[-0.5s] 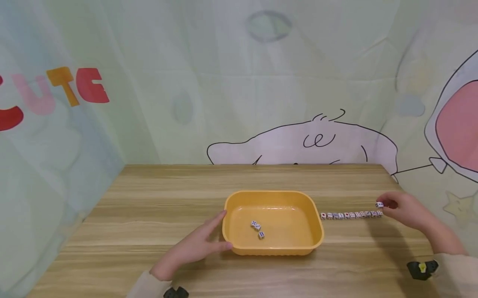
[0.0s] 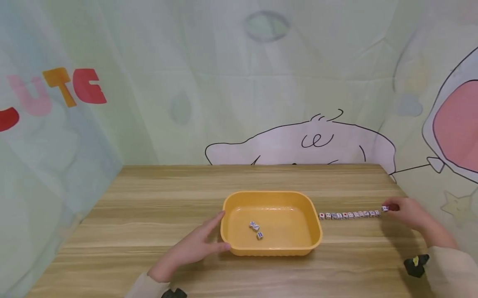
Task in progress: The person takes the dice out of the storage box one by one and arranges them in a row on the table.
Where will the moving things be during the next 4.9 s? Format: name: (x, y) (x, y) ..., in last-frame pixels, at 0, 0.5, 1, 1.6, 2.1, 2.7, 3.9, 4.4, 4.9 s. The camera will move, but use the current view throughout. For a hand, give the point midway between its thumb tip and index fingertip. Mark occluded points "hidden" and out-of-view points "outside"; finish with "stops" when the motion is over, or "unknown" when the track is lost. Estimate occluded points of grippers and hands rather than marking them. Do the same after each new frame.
small white die: (260, 235) (260, 235) (260, 235) (260, 235) (260, 235) (260, 235) (259, 236) (259, 235) (266, 227)
right hand: (374, 208) (373, 211) (374, 212) (360, 195) (316, 195) (276, 212) (251, 234) (250, 235) (258, 226)

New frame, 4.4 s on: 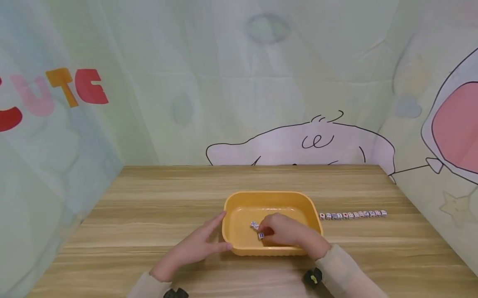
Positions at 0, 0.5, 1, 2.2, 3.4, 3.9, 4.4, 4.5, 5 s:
small white die: (261, 235) (267, 227) (306, 208) (382, 204) hidden (389, 212) stops
right hand: (252, 235) (259, 226) (296, 210) (369, 204) unknown

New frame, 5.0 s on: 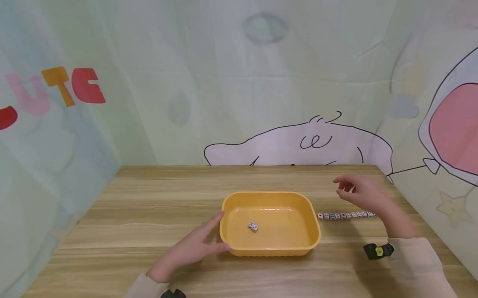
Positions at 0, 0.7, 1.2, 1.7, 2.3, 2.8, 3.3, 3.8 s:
small white die: (255, 228) (255, 228) (255, 228) (255, 228) (255, 227) (255, 227) (257, 224) (284, 214)
right hand: (325, 187) (272, 205) (254, 216) (248, 224) (247, 228) (247, 227) (248, 224) (274, 216)

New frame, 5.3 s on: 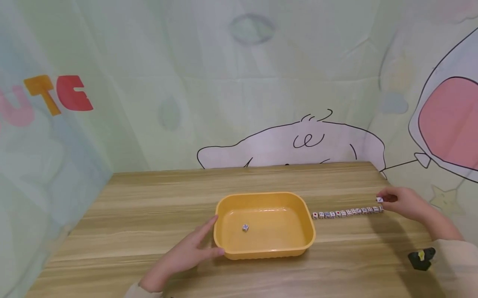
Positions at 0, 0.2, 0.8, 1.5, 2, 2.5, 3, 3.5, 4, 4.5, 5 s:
small white die: (379, 199) (383, 200) (389, 203) (388, 207) stops
right hand: (367, 201) (371, 201) (377, 203) (378, 208) (377, 208) (374, 197) (335, 187) (294, 193) (263, 204) (241, 215) (236, 222)

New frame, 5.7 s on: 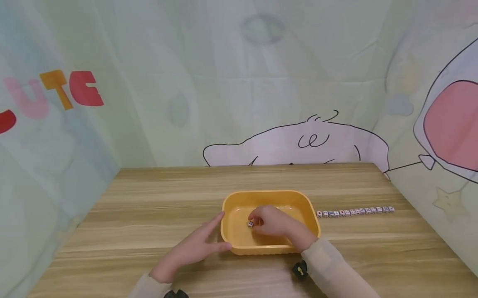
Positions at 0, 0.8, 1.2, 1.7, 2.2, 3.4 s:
small white die: (250, 223) (252, 227) (253, 226) (260, 217) (285, 207) hidden
right hand: (243, 224) (243, 228) (243, 226) (251, 218) (276, 209) unknown

